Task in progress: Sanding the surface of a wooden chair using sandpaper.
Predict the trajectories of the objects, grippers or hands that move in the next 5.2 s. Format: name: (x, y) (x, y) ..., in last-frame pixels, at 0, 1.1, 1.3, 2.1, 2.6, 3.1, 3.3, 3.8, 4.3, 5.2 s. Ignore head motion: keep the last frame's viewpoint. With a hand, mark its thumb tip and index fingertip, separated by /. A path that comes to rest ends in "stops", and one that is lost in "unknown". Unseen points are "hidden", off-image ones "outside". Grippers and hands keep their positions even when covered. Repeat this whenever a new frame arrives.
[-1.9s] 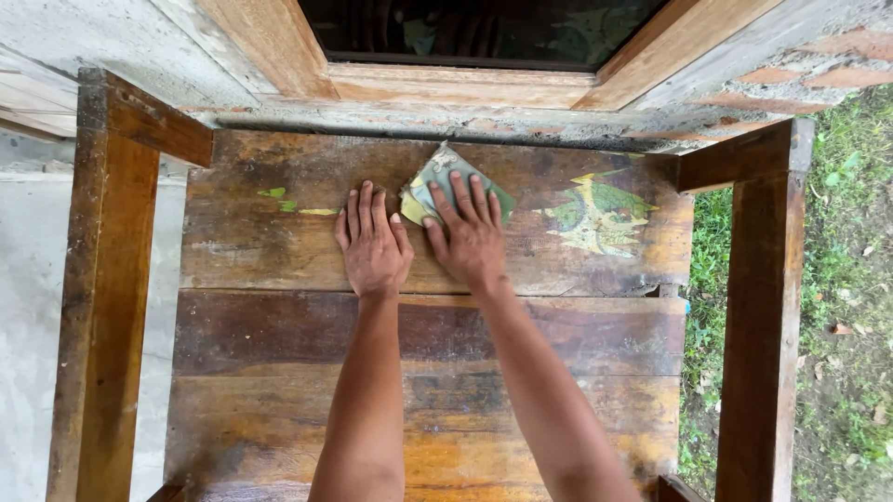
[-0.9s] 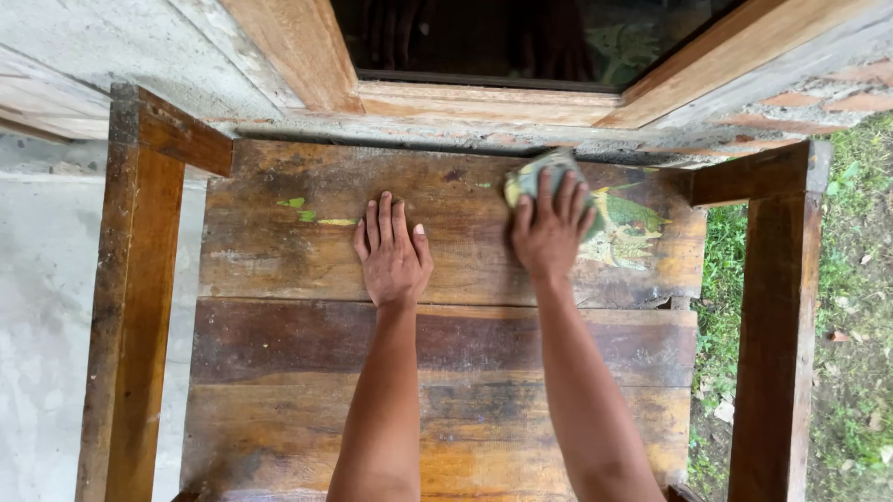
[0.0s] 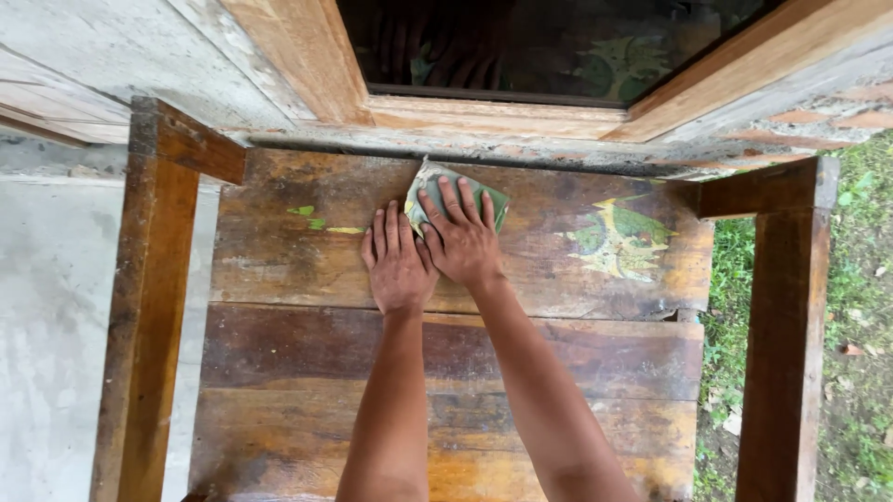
folded green and grey sandpaper: (455, 199) (498, 199) (500, 198) (544, 216) (539, 210) (657, 221) (644, 197) (661, 201) (560, 219) (557, 200)
left hand: (420, 237)/(400, 208) (423, 237)/(402, 203) (424, 236)/(404, 202) (422, 233)/(418, 205) (554, 229)/(545, 196) (662, 256)/(680, 226) (662, 224)/(659, 191) (672, 233)/(677, 199) (577, 233)/(555, 201) (588, 216)/(572, 184)
right hand: (428, 222)/(426, 186) (470, 209)/(483, 175) (475, 215)/(486, 181) (613, 255)/(635, 226) (627, 253)/(653, 224) (662, 252)/(698, 232) (661, 251)/(694, 233) (664, 249)/(694, 230) (652, 247)/(672, 226) (657, 248)/(683, 225)

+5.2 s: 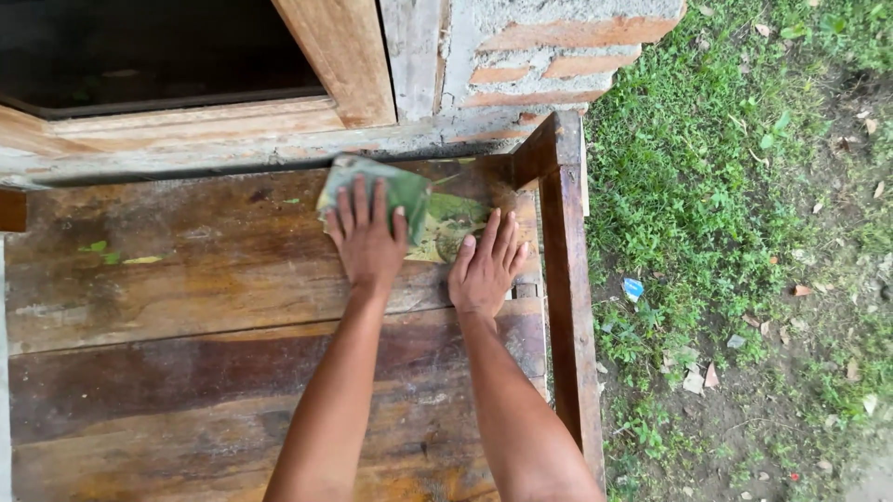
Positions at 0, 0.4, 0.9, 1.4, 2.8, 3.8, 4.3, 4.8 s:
folded green and grey sandpaper: (374, 201) (473, 204) (426, 210) (430, 200) (344, 210) (447, 219) (442, 224) (415, 254)
left hand: (409, 214)/(392, 182) (485, 240)/(502, 209) (442, 233)/(438, 195) (460, 223)/(456, 186) (371, 220)/(351, 188) (307, 285)/(289, 255) (292, 288)/(276, 259) (296, 281)/(276, 253)
right hand: (471, 237)/(501, 210) (473, 240)/(505, 214) (473, 240)/(505, 215) (471, 241)/(499, 214) (463, 238)/(489, 214) (436, 243)/(469, 211) (426, 250)/(446, 212) (410, 273)/(413, 238)

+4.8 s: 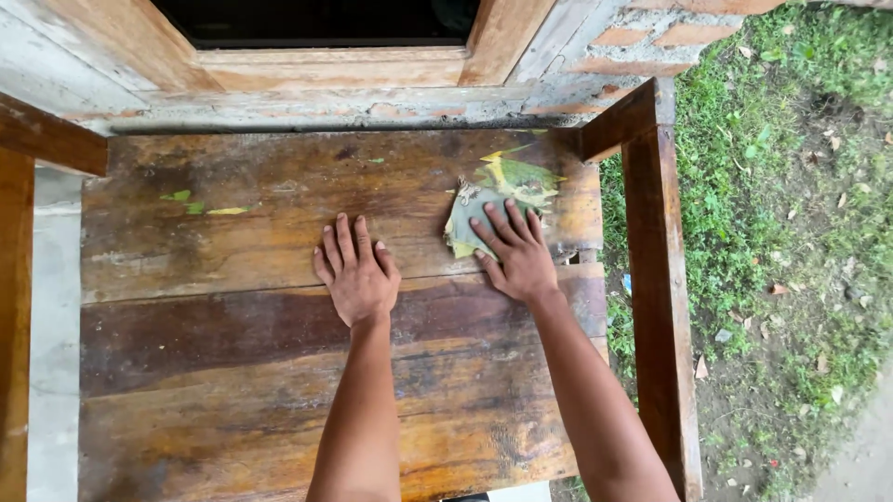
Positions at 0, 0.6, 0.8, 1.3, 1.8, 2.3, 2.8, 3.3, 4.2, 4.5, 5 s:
folded green and grey sandpaper: (491, 223) (554, 223) (539, 238) (578, 200) (537, 215) (595, 195) (561, 213) (551, 222) (422, 236) (442, 214) (415, 208)
right hand: (488, 241)/(487, 208) (522, 249)/(536, 219) (527, 259)/(541, 229) (560, 216)/(589, 194) (539, 239)/(552, 209) (575, 209)/(607, 198) (538, 236)/(556, 208) (515, 240)/(534, 212) (412, 270)/(415, 232) (421, 253)/(427, 218) (399, 248)/(398, 211)

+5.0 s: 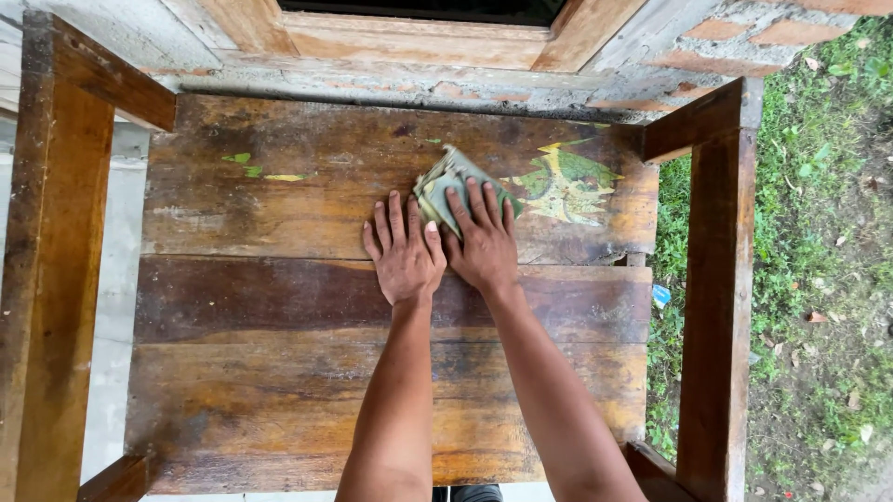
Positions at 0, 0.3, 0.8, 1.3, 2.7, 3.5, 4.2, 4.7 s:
folded green and grey sandpaper: (465, 191) (459, 193) (461, 197) (468, 185) (586, 257) (581, 249) (368, 248) (436, 242)
left hand: (429, 226)/(408, 199) (431, 226)/(404, 194) (428, 227)/(402, 192) (428, 225)/(402, 193) (431, 235)/(415, 208) (382, 309)/(359, 281) (392, 306)/(360, 274) (383, 308)/(364, 274)
right hand: (444, 231)/(446, 192) (443, 231)/(440, 196) (445, 231)/(446, 198) (447, 216)/(454, 183) (558, 273)/(579, 244) (555, 270)/(576, 240) (368, 274)/(363, 247) (420, 268)/(426, 236)

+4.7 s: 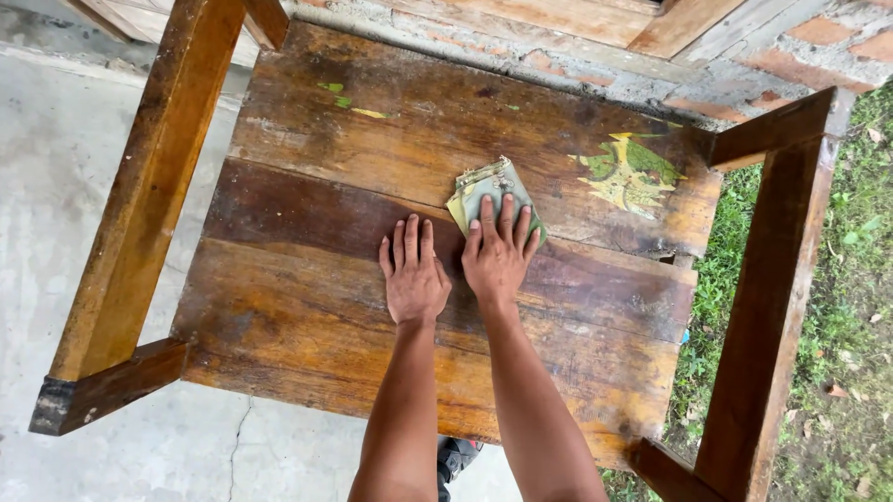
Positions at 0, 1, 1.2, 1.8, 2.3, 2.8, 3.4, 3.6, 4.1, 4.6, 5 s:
folded green and grey sandpaper: (497, 204) (528, 232) (486, 245) (539, 253) (609, 261) (663, 288) (638, 279) (638, 278) (600, 252) (621, 250) (662, 291)
left hand: (434, 258)/(424, 221) (433, 257)/(424, 221) (434, 257)/(424, 221) (434, 252)/(423, 221) (435, 251)/(423, 222) (436, 251)/(421, 221) (453, 259)/(445, 227) stops
right hand: (477, 225)/(488, 197) (495, 264)/(510, 232) (467, 278)/(472, 244) (519, 282)/(524, 250) (581, 289)/(595, 259) (627, 297)/(650, 276) (614, 301)/(634, 274) (606, 300)/(623, 273) (570, 268)/(590, 243) (590, 267)/(606, 241) (629, 297)/(658, 281)

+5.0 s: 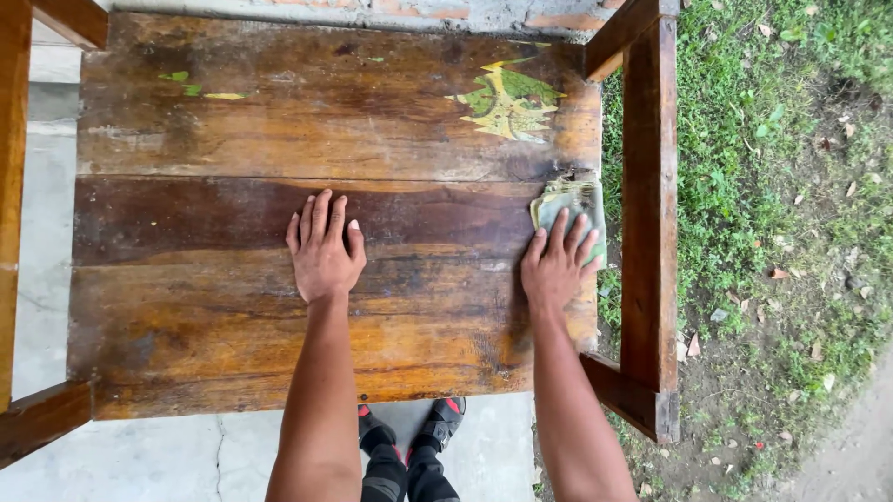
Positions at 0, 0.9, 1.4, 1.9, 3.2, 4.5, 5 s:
folded green and grey sandpaper: (569, 218) (340, 210) (343, 209) (369, 214) (378, 197) (405, 238) (416, 231)
left hand: (351, 226)/(341, 198) (361, 228)/(327, 189) (368, 229)/(335, 192) (399, 244)/(396, 202) (407, 225)/(404, 188) (368, 291)/(344, 256) (363, 293)/(344, 262)
right hand: (539, 231)/(565, 210) (426, 240)/(436, 211) (425, 240)/(437, 210) (429, 237)/(438, 210) (425, 233)/(442, 209) (407, 246)/(434, 216) (391, 258)/(405, 218)

